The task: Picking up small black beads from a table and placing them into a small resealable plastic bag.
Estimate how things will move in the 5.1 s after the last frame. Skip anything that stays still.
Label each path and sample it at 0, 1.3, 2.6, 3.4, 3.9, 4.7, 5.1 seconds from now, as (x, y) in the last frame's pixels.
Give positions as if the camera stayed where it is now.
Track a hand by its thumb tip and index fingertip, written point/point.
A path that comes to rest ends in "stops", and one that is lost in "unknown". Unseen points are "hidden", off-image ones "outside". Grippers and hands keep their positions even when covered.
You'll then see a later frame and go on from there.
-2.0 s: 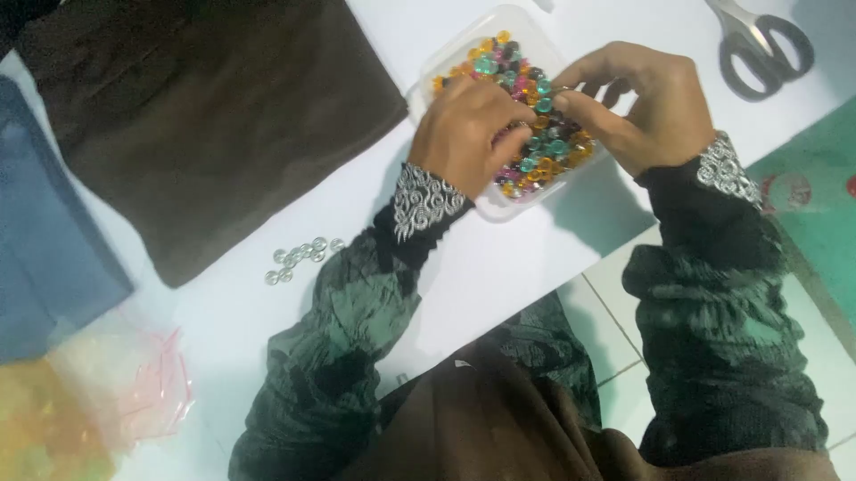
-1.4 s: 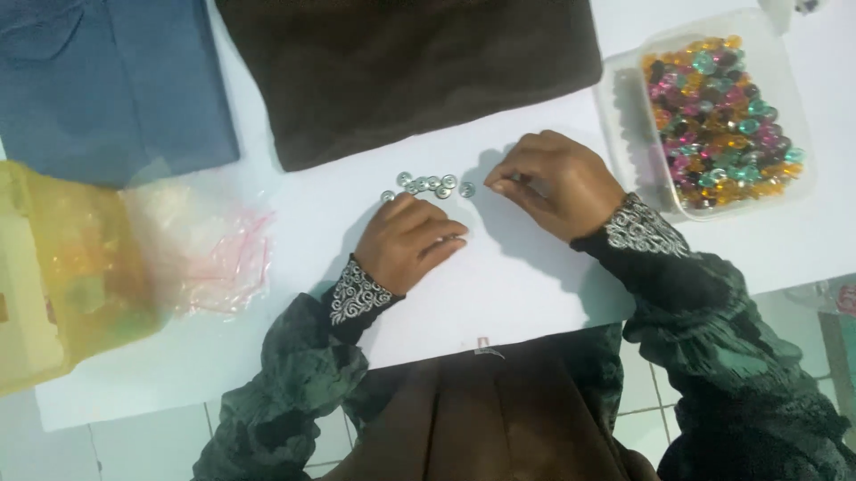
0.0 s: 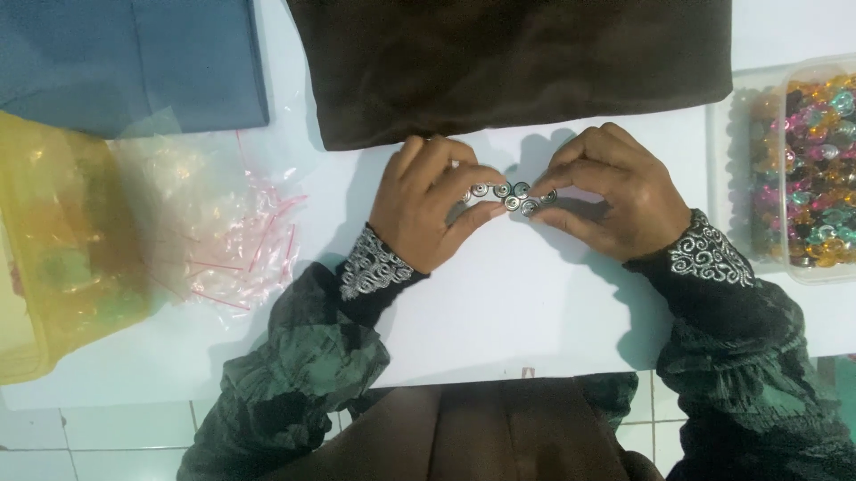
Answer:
round black bead: hidden (512, 207) (516, 204) (553, 177) (561, 187) hidden hidden
round black bead: hidden (522, 192) hidden (568, 167) (567, 167) hidden hidden
round black bead: (530, 206) (549, 190) hidden hidden hidden hidden hidden
round black bead: (547, 195) (568, 187) hidden hidden hidden hidden hidden
left hand: (503, 204)/(501, 173) (497, 235)/(492, 157) (503, 230)/(500, 160) (503, 231)/(498, 157) (504, 230)/(498, 158) (504, 232)/(498, 153) (503, 232)/(494, 144)
right hand: (531, 205)/(536, 188) (555, 212)/(548, 169) (528, 205)/(510, 196) (578, 176)/(573, 151) (561, 192)/(559, 178) (553, 185)/(556, 157) (488, 199)/(489, 168)

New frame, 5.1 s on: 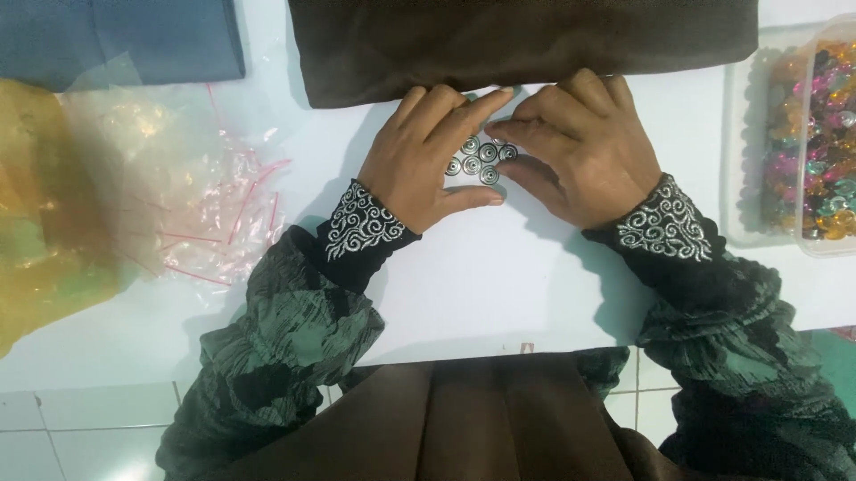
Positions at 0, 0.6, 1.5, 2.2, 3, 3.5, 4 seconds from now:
round black bead: (490, 175) (490, 175) (521, 165) hidden hidden hidden hidden
round black bead: (471, 164) (471, 164) (471, 164) (471, 166) (525, 172) stops
round black bead: (469, 144) (469, 144) (469, 144) (474, 148) (522, 152) stops
left hand: (506, 198)/(503, 96) (491, 202)/(495, 93) (477, 181)/(487, 112) (484, 171)/(483, 141) (519, 183)/(521, 121) (512, 191)/(514, 126) (496, 195)/(507, 128)
right hand: (493, 160)/(497, 124) (548, 152)/(552, 138) (514, 169)/(516, 145) (559, 179)/(554, 123) (593, 157)/(580, 117) (584, 159)/(579, 126) (612, 137)/(604, 124)

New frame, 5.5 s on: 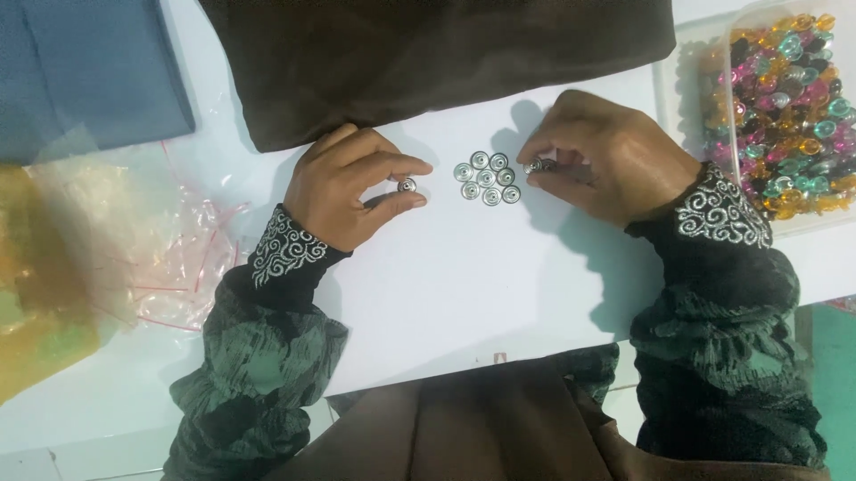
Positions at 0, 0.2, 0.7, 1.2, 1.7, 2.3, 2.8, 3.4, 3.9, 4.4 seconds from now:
round black bead: (407, 186) (407, 186) (407, 186) (407, 186) (407, 186) (407, 186) (430, 188) hidden hidden hidden
left hand: (425, 195)/(423, 171) (426, 195)/(422, 171) (425, 194)/(421, 172) (424, 196)/(420, 172) (423, 197)/(419, 171) (423, 194)/(420, 169) (432, 189)/(435, 165) (458, 207)/(459, 181) (740, 215)/(755, 183) (759, 102)/(777, 120)
right hand: (532, 174)/(525, 161) (515, 209)/(511, 165) (514, 186)/(512, 165) (482, 166)/(470, 156) (480, 201)/(479, 174) (464, 188)/(460, 177) (459, 195)/(465, 167) (487, 225)/(503, 219) (842, 128)/outside (819, 164)/(803, 151)

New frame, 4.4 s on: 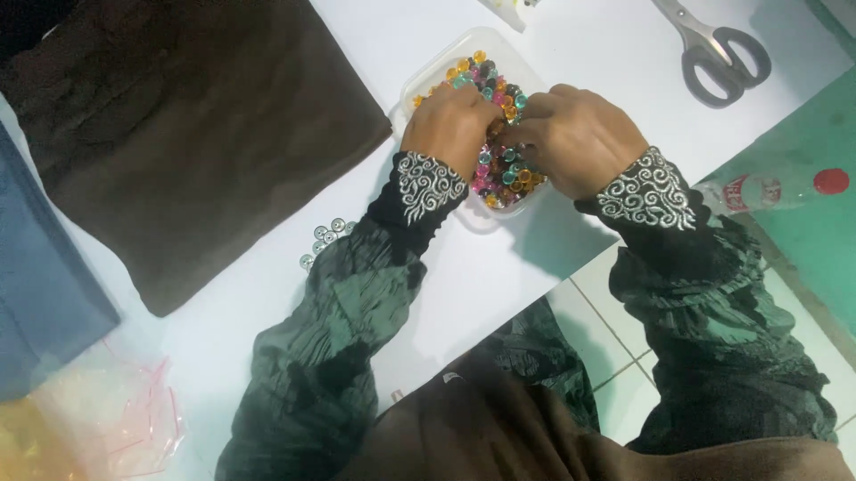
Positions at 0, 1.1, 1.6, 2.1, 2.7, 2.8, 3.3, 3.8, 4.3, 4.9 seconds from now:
small clear resealable bag: hidden hidden hidden hidden hidden hidden hidden hidden (42, 451) outside
left hand: (469, 125)/(484, 131) (268, 251)/(273, 237) (244, 290)/(226, 269) (299, 297)/(260, 263) (324, 281)/(276, 245) (318, 282)/(266, 247) (312, 293)/(266, 255) (53, 456)/(14, 441) outside/(12, 465) outside
right hand: (520, 148)/(504, 145) (374, 238)/(358, 228) (271, 263)/(259, 262) (310, 251)/(278, 219) (332, 274)/(293, 238) (350, 267)/(300, 234) (334, 270)/(294, 242) (155, 385)/(113, 379) (57, 416)/(49, 422) outside

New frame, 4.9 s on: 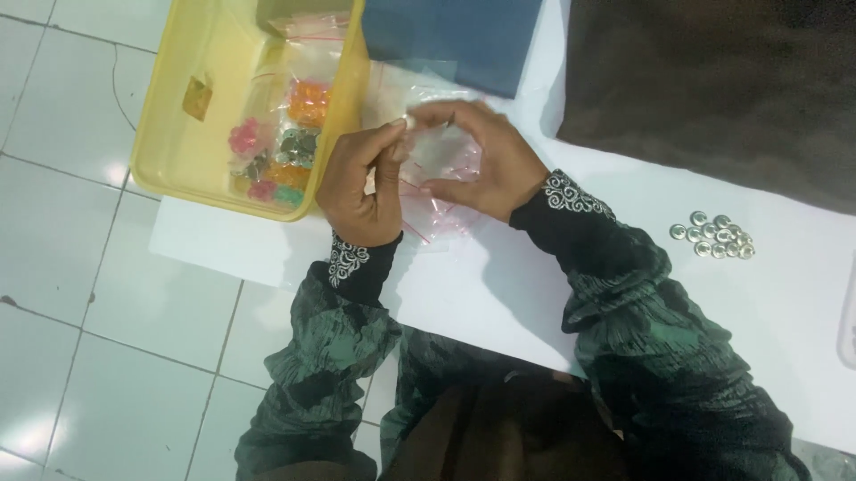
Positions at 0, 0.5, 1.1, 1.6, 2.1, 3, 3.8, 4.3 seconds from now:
small clear resealable bag: (421, 140) (626, 144) (745, 165) (738, 165) (720, 178) (679, 190) (685, 187) (704, 183)
left hand: (391, 143)/(399, 123) (571, 142)/(586, 152) (734, 174)/(741, 118) (722, 166)/(722, 165) (721, 180)/(709, 170) (680, 205)/(703, 162) (696, 175)/(706, 166) (749, 199)/(734, 148)
right hand: (423, 185)/(414, 113) (655, 136)/(663, 131) (811, 178)/(833, 143) (756, 172)/(795, 145) (733, 188)/(737, 180) (682, 211)/(684, 213) (662, 215)/(680, 190) (672, 211)/(691, 187)

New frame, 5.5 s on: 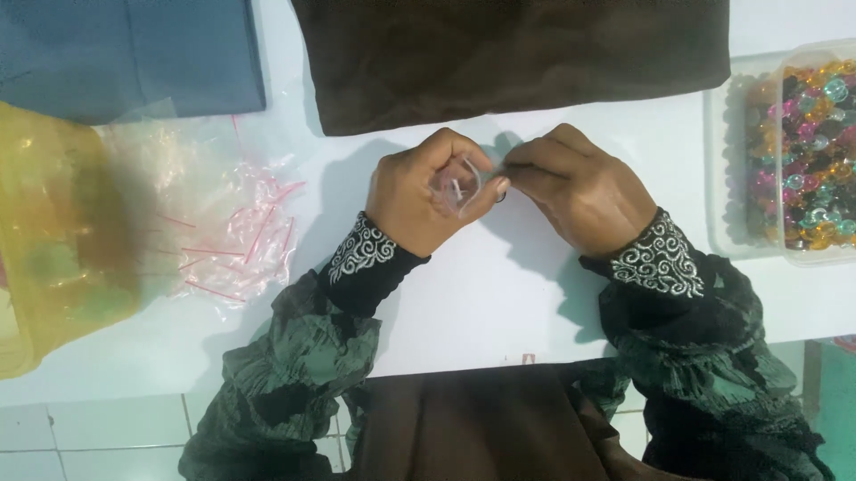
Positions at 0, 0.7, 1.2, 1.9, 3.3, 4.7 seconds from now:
left hand: (505, 184)/(480, 169) (498, 216)/(487, 192) (518, 214)/(473, 199) (508, 202)/(494, 188) (499, 193)/(480, 189) (501, 206)/(488, 196)
right hand: (514, 177)/(511, 176) (493, 211)/(483, 204) (524, 241)/(494, 198) (554, 183)/(551, 185) (531, 195)/(509, 153) (452, 190)/(436, 194)

